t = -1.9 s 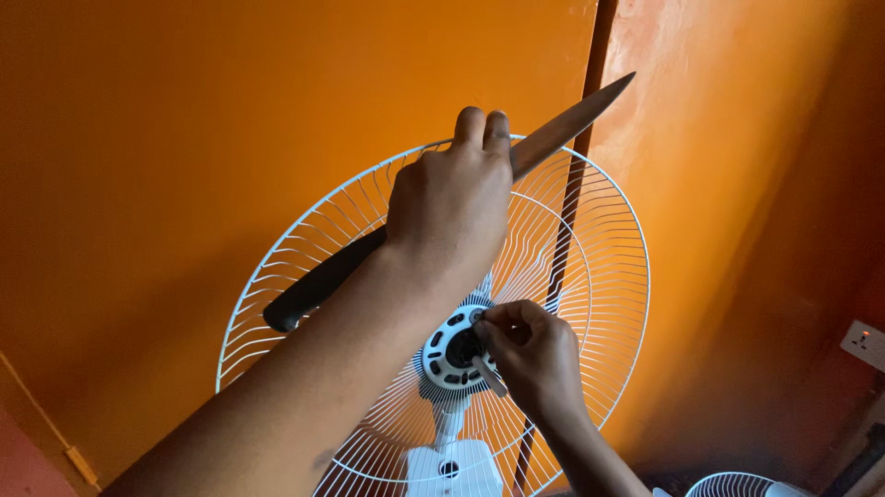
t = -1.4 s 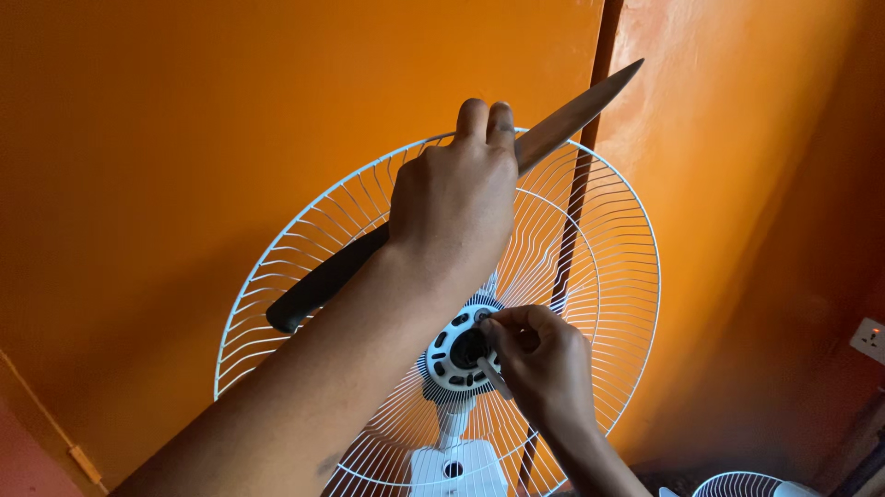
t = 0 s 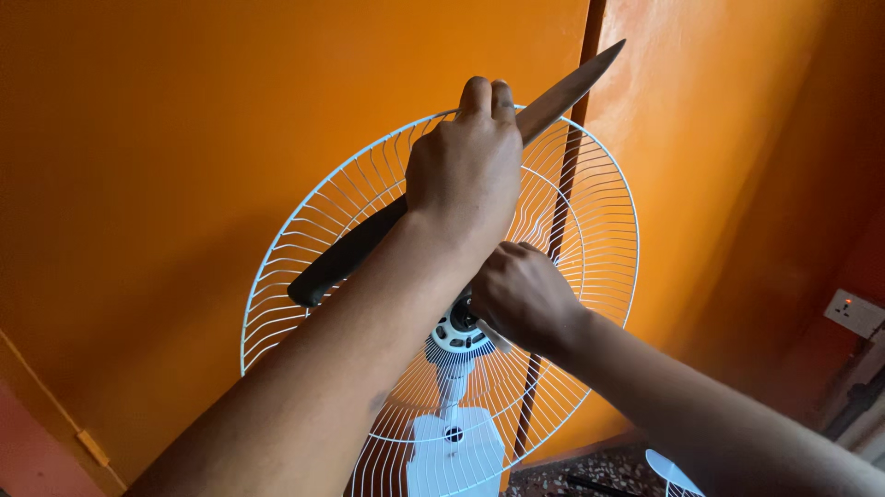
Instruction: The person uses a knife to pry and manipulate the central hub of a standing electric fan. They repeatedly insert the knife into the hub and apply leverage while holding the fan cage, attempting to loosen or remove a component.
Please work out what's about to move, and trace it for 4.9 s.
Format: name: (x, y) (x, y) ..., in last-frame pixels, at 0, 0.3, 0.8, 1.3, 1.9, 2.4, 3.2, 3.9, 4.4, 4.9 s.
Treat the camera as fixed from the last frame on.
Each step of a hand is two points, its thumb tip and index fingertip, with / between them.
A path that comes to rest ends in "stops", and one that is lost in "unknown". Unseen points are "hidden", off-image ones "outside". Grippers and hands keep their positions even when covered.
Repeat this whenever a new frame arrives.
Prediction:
right hand: (480, 295)/(484, 290) (478, 290)/(482, 282) (464, 279)/(487, 292) (477, 285)/(488, 282) (465, 278)/(491, 297) (459, 269)/(489, 292) (484, 281)/(481, 271) (463, 271)/(490, 296) (471, 269)/(497, 285) (483, 285)/(480, 271)

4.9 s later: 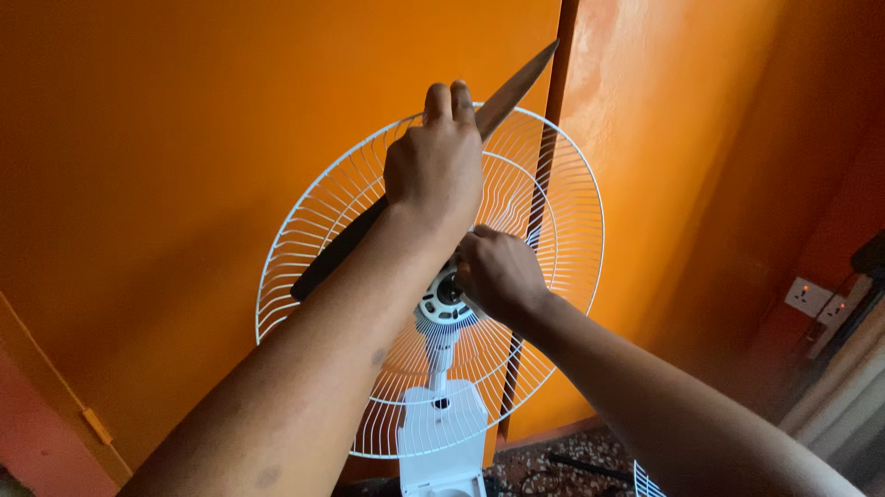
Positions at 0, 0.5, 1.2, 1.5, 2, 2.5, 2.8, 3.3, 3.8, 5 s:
kitchen knife with black handle: (430, 171) (434, 172) (437, 173) (438, 173) (437, 175) (432, 175) (445, 164) (461, 246) (551, 334) (639, 335)
left hand: (457, 153)/(448, 83) (460, 155)/(447, 83) (463, 160)/(447, 84) (463, 164)/(444, 84) (460, 159)/(448, 84) (456, 158)/(448, 81) (476, 75)/(453, 59) (387, 160)/(453, 161) (418, 233)/(435, 247) (452, 274)/(456, 278)
right hand: (464, 271)/(461, 258) (460, 259)/(469, 267) (452, 262)/(471, 280) (449, 262)/(470, 272) (468, 266)/(482, 277) (463, 259)/(475, 259) (488, 247)/(495, 268) (541, 355)/(547, 354) (680, 405)/(668, 375) (746, 383)/(731, 354)

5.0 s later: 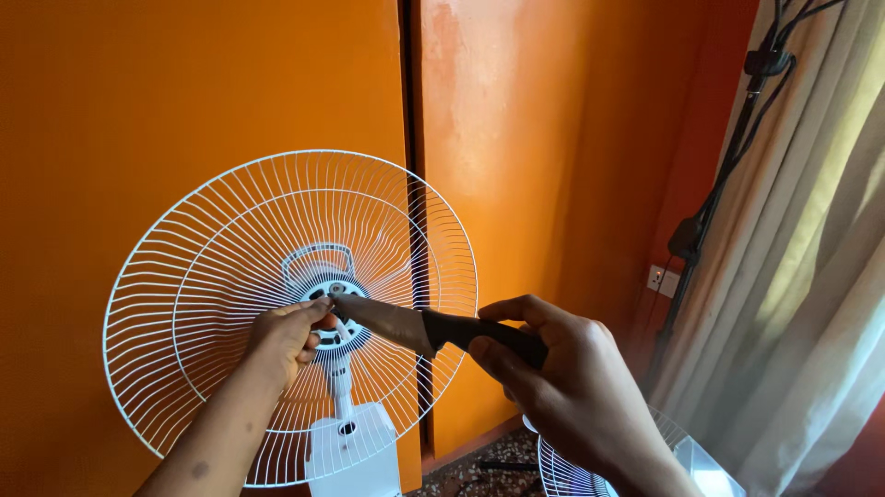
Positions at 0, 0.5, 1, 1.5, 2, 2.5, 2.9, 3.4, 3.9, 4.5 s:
kitchen knife with black handle: (418, 330) (425, 327) (427, 327) (425, 326) (415, 316) (405, 317) (397, 328) (395, 328) (381, 329) (404, 318)
left hand: (323, 307)/(330, 310) (332, 304)/(338, 304) (334, 306)/(340, 305) (335, 308)/(341, 307) (339, 280)/(345, 264) (360, 272)/(327, 304) (345, 282)/(321, 302) (345, 287)/(335, 309) (348, 291)/(333, 312) (348, 281)/(339, 308)
right hand: (481, 349)/(488, 331) (482, 343)/(494, 328) (484, 343)/(496, 331) (478, 340)/(489, 328) (463, 330)/(489, 316) (451, 335)/(470, 315) (431, 362)/(442, 334) (428, 364)/(441, 336) (417, 402)/(398, 340) (436, 347)/(459, 307)

